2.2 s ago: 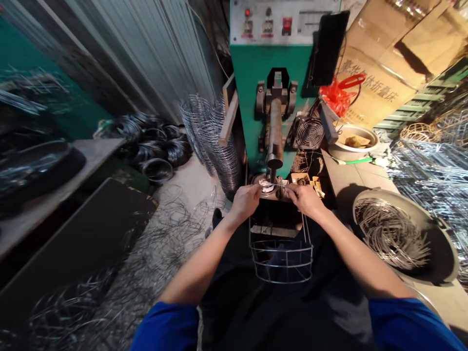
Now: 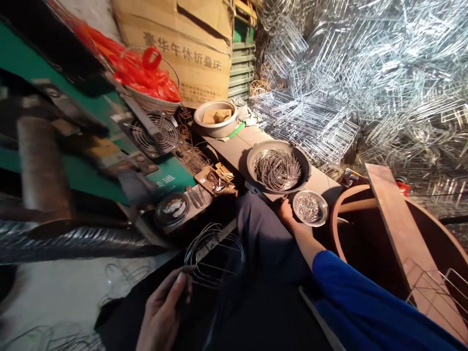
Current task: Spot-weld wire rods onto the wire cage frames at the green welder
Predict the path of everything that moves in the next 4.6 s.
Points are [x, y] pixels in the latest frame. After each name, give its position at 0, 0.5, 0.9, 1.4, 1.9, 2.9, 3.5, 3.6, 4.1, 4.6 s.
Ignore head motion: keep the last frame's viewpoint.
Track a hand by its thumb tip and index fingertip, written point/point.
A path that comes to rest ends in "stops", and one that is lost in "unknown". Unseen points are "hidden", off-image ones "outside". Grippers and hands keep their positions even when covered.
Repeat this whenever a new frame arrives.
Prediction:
wire cage frame with loop handle: [214, 255] [200, 277] [195, 300] [188, 306] [183, 305] [190, 295] [202, 292] [203, 290] [202, 287] [200, 283]
metal cutting pliers: [276, 202] [283, 210] [225, 256] [215, 258] [230, 264] hidden [266, 213] stops
left hand: [186, 276]/[189, 269] [165, 289]/[168, 287] [164, 295]/[178, 296] [174, 294]/[186, 300] [190, 301]/[203, 313] [177, 289]/[169, 280] [153, 275]/[158, 269] [155, 276]/[158, 267] [146, 266]/[153, 257] [133, 262]/[144, 262]
right hand: [273, 207]/[275, 203] [281, 215]/[274, 208] [228, 267]/[226, 270] [211, 277]/[225, 270] [222, 289]/[230, 285] unknown

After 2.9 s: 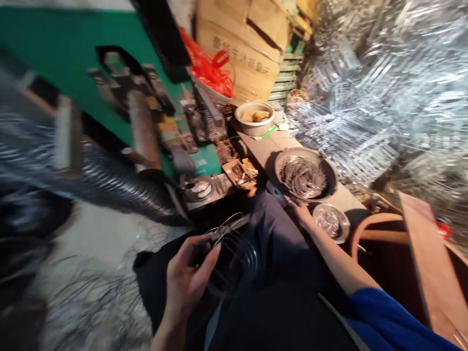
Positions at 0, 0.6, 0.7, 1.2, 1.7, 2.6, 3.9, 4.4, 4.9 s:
wire cage frame with loop handle: [230, 255] [227, 262] [227, 262] [227, 258] [227, 254] [220, 239] [222, 238] [216, 241] [212, 239]
left hand: [222, 247]/[215, 238] [193, 234]/[195, 232] [193, 236]/[195, 231] [188, 226]/[193, 221] [182, 219]/[187, 222] [165, 206]/[173, 209] [166, 205]/[174, 205] [159, 213]/[168, 215] [162, 221]/[169, 225]

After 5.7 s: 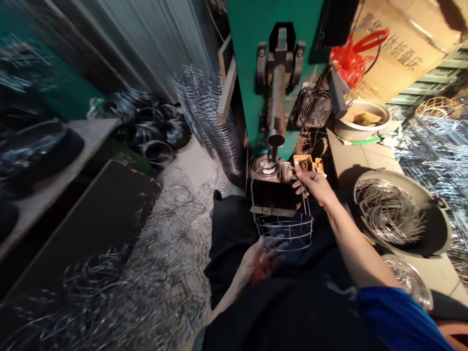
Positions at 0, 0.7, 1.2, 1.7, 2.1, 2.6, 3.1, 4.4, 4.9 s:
wire cage frame with loop handle: [282, 214] [275, 220] [269, 205] [264, 191] [260, 186] [254, 179] [251, 173] [250, 174] [271, 234]
left hand: [264, 237]/[276, 236] [258, 229]/[264, 224] unknown
right hand: [296, 172]/[293, 179] [307, 183]/[300, 189] [381, 276]/[385, 277] unknown

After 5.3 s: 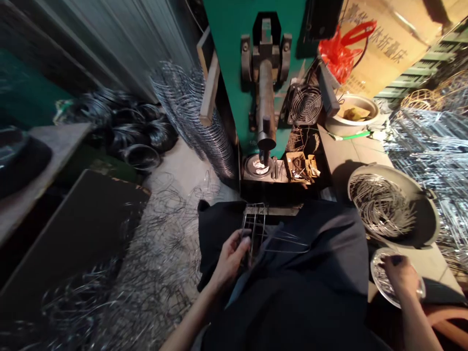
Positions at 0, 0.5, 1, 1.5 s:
wire cage frame with loop handle: [265, 237] [258, 203] [252, 190] [245, 182]
left hand: [251, 239]/[251, 234] [247, 202]/[248, 201] [242, 193]/[243, 194] [233, 183]/[236, 183]
right hand: [385, 257]/[387, 261] [298, 196]/[292, 194] [281, 190]/[273, 188] [273, 177]/[265, 177]

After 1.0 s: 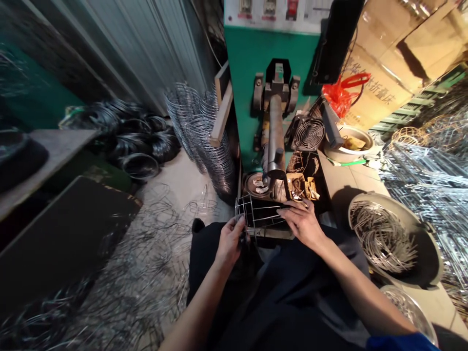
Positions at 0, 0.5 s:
wire cage frame with loop handle: [256, 214] [249, 206]
left hand: [246, 218]/[246, 218] [237, 207]/[238, 206]
right hand: [285, 217]/[277, 214] [278, 203]/[270, 202]

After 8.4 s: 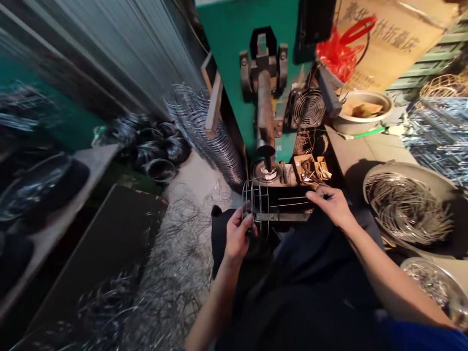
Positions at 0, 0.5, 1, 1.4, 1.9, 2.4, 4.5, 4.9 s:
wire cage frame with loop handle: [266, 205] [267, 199] [269, 191] [267, 183] [268, 177] [270, 175] hidden [264, 193]
curved wire rod: [290, 199] [284, 195] [277, 188] [275, 181] [275, 176] [276, 173] hidden hidden
left hand: [253, 214]/[251, 202] [260, 206]/[254, 195] [260, 194]/[253, 185] [260, 186]/[254, 177] [260, 180]/[254, 171] [261, 177]/[255, 169] unknown
right hand: [308, 193]/[326, 204] [301, 190]/[319, 199] [291, 182]/[307, 189] [291, 175]/[307, 182] [291, 169]/[305, 177] [292, 168]/[308, 174] [399, 209]/[399, 209] [405, 204]/[402, 204]

